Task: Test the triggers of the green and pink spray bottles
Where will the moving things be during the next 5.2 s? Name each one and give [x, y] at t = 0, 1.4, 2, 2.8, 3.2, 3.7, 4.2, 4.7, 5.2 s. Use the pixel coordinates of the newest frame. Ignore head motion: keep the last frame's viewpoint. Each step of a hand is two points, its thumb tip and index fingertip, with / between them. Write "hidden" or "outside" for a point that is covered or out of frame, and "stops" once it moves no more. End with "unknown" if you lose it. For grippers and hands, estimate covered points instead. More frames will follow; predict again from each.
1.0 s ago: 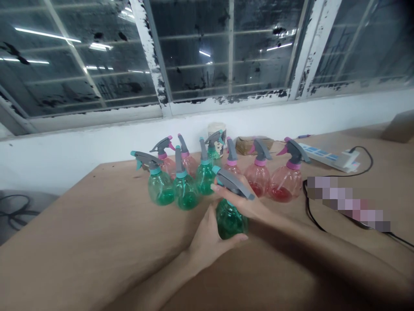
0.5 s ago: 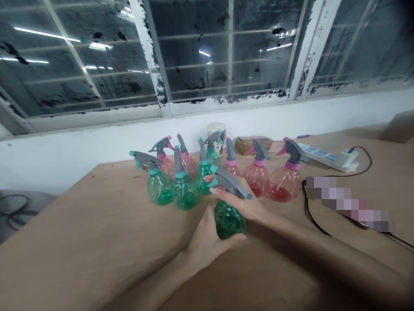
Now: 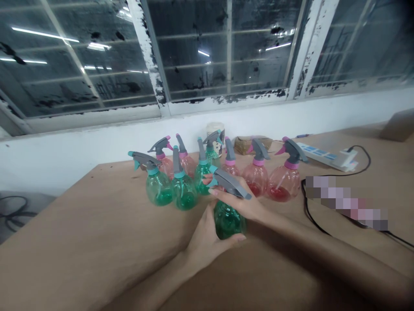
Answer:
green spray bottle: [229, 213] [228, 214] [228, 216] [227, 214] [227, 215] [228, 216] [227, 217] [226, 217] [200, 234]
left hand: [242, 236]/[221, 193] [243, 238]/[222, 194] [244, 240]/[224, 194] [242, 239]/[223, 195] [242, 240]/[221, 195] [243, 240]/[220, 195] [244, 242]/[223, 198] [244, 242]/[222, 197] [214, 254]/[197, 219]
right hand: [213, 193]/[205, 182] [212, 194]/[207, 180] [210, 192]/[212, 192] [211, 194]/[206, 181] [211, 195]/[205, 182] [210, 197]/[207, 185] [211, 192]/[217, 195] [210, 196]/[206, 184] [205, 239]/[196, 186]

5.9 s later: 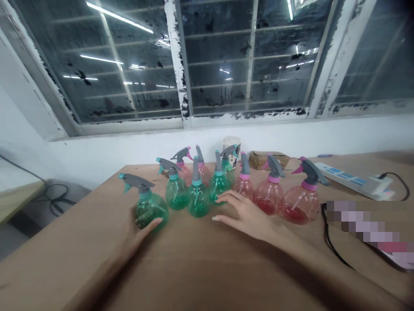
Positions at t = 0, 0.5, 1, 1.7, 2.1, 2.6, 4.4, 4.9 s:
pink spray bottle: [269, 193] [269, 193] [271, 196] [244, 226] [235, 220] [238, 223] [242, 223] [243, 224]
left hand: [159, 216]/[145, 202] [160, 224]/[131, 205] [180, 267]/[176, 252] [255, 248]/[234, 208] [250, 241]/[231, 204] [253, 249]/[234, 209] [255, 248]/[238, 209] [255, 251]/[238, 211]
right hand: [217, 220]/[216, 204] [259, 166]/[260, 163] [272, 167]/[275, 163] [236, 198]/[237, 191] [235, 213]/[222, 182] [226, 202]/[222, 190] [227, 197]/[229, 199] [231, 198]/[227, 195]

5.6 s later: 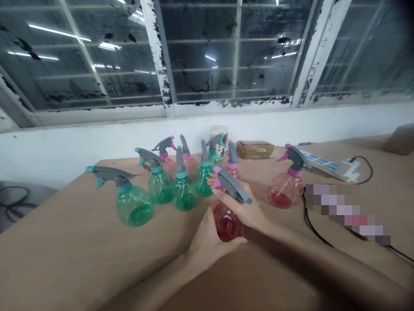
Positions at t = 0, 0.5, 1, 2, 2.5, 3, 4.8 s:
right hand: [217, 192]/[212, 184] [214, 192]/[212, 190] [213, 191]/[214, 192] [215, 192]/[210, 187] [213, 194]/[213, 190] stops

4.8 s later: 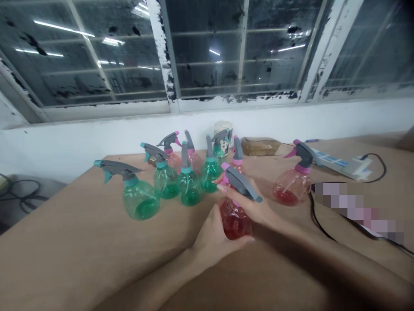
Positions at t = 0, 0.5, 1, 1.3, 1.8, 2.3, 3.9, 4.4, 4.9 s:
pink spray bottle: [235, 214] [236, 214] [236, 213] [236, 213] [237, 215] [238, 214] hidden [262, 174] [262, 174]
right hand: [222, 188]/[219, 186] [223, 188]/[218, 184] [222, 188]/[216, 181] [223, 189]/[218, 182] [223, 186]/[223, 191] [219, 198]/[220, 193] unknown

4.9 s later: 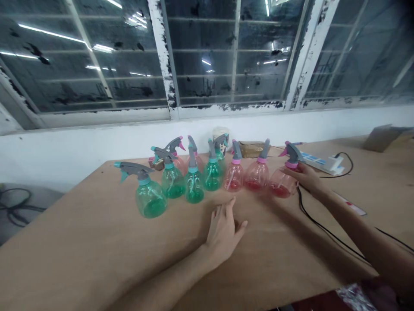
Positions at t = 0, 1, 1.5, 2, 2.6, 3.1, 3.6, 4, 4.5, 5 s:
pink spray bottle: [285, 179] [238, 206] [231, 200] [230, 194] [236, 197] stops
left hand: [243, 223]/[235, 200] [248, 222]/[230, 196] [245, 218]/[225, 194] [240, 211]/[221, 189] [246, 216]/[226, 190] stops
right hand: [282, 167]/[285, 168] [232, 202]/[228, 191] [219, 178]/[217, 169] [218, 173]/[215, 171] [224, 173]/[222, 174] [223, 178]/[219, 168] [222, 179]/[220, 171] [223, 175]/[225, 178] [223, 176]/[220, 173] [224, 176]/[220, 174]

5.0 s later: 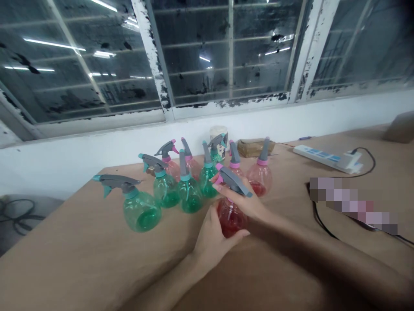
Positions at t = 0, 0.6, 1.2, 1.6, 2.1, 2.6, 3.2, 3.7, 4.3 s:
right hand: [217, 187]/[214, 184] [220, 190]/[213, 181] [223, 189]/[221, 189] [222, 190]/[225, 190] [221, 190]/[212, 177] [221, 191]/[216, 183] [220, 188]/[216, 185] [224, 191]/[222, 189] [224, 192]/[216, 185]

